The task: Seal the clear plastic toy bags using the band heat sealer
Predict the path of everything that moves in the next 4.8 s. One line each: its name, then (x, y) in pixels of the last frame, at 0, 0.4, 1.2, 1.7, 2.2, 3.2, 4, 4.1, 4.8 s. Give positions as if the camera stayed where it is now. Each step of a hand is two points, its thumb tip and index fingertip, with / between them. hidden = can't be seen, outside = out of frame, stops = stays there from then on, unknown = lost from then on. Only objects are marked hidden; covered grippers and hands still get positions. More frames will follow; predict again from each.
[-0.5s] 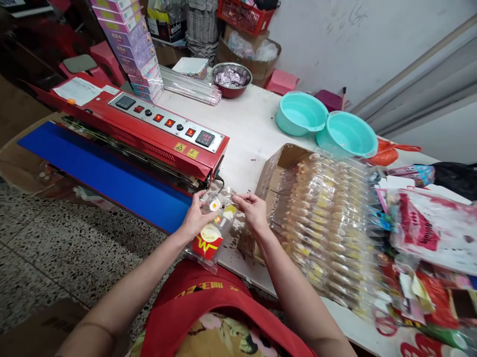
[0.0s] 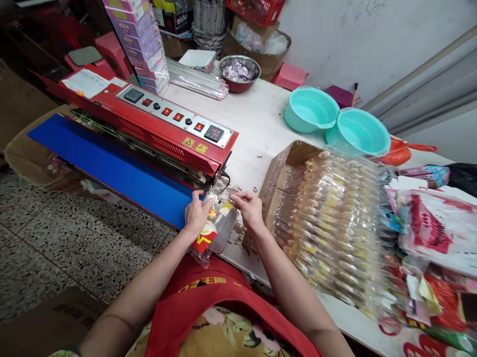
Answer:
clear bag with toy fries set: (209, 228) (208, 233) (197, 229) (191, 211) (160, 197) (65, 150) hidden hidden hidden
clear bag with toy fries set: hidden hidden hidden hidden (319, 270) (271, 246) (180, 204) (177, 201) hidden
left hand: (214, 199)/(205, 194) (213, 205)/(205, 196) (209, 190)/(206, 190) (198, 184)/(192, 181) (222, 198)/(220, 183) (273, 198)/(265, 197) (185, 174)/(176, 174) (175, 170)/(167, 170) (305, 283)/(329, 282)
right hand: (230, 195)/(234, 197) (229, 196)/(233, 198) (222, 198)/(225, 198) (213, 180)/(221, 181) (307, 292)/(323, 285) (298, 207)/(298, 207) (224, 183)/(224, 186) (227, 194)/(227, 194) (305, 298)/(320, 296)

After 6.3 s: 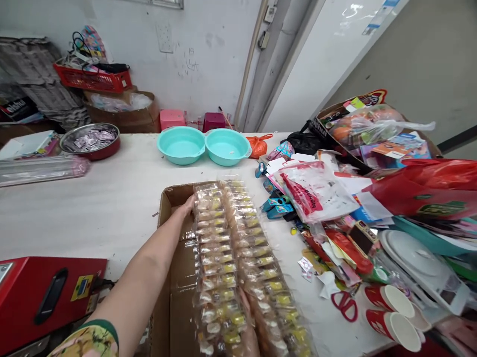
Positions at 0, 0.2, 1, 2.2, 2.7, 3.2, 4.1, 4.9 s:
row of stacked clear toy bags: (216, 268) (215, 253) (197, 252) (112, 339) stops
right hand: (225, 314)/(238, 287) (218, 308)/(239, 275) (188, 356)/(219, 286) outside outside/(46, 343) (196, 343)/(208, 315) outside outside

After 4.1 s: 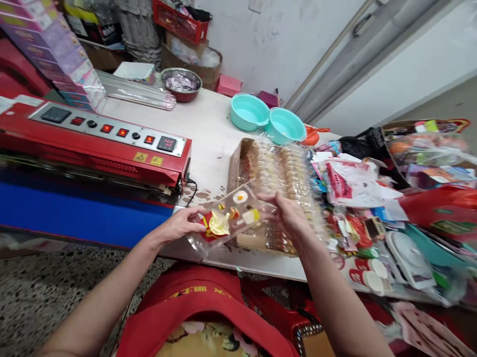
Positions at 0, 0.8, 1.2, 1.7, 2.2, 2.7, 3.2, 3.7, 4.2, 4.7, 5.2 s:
clear bag with toy fries set: (227, 218) (184, 230) (184, 232) (184, 233) (185, 233) (183, 237) (190, 234) (191, 233) (189, 231) (189, 230) (187, 234)
left hand: (208, 229)/(211, 216) (119, 253)/(123, 256) (176, 254)/(160, 233) (184, 252)/(176, 232) (186, 251)/(177, 231) (194, 235)/(187, 230) (199, 234)/(200, 232) (189, 226)/(187, 223) (184, 234)/(187, 224) (186, 233)/(191, 228) (196, 214)/(199, 214)
right hand: (269, 194)/(258, 200) (208, 214)/(218, 212) (206, 212)/(210, 207) (186, 235)/(187, 234) (199, 218)/(194, 216) (196, 226)/(196, 227) (200, 233)/(202, 233) (202, 221)/(206, 224) (199, 214)/(205, 204) (197, 217)/(205, 200) (198, 211)/(198, 200)

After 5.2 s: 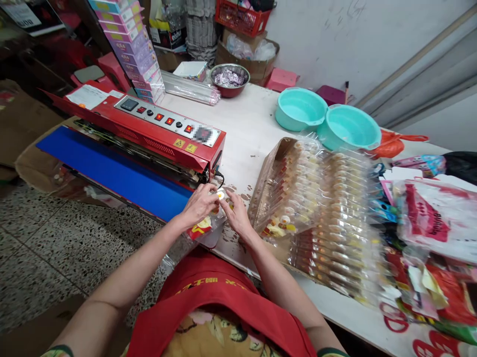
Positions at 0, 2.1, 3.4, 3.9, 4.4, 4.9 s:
clear bag with toy fries set: (204, 218) (135, 182) hidden hidden hidden hidden
clear bag with toy fries set: (279, 227) (283, 228) (239, 228) (223, 232) (217, 224) (212, 223)
right hand: (219, 201)/(222, 191) (296, 222)/(309, 214) (295, 225)/(288, 223) (259, 240)/(255, 221) (242, 233)/(247, 212) (243, 221)/(240, 207)

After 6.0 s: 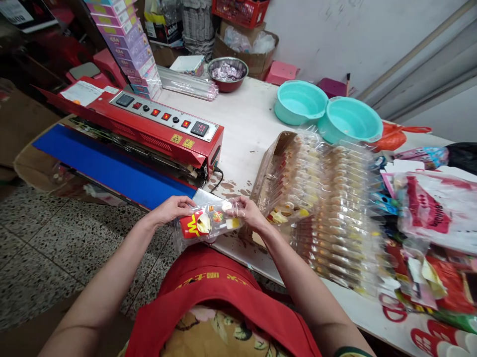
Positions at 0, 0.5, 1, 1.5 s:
clear bag with toy fries set: (207, 220) (206, 221) (203, 216) (205, 209)
right hand: (226, 213)/(231, 204) (225, 207)/(230, 202) (224, 200)/(230, 199) (224, 196)/(232, 191)

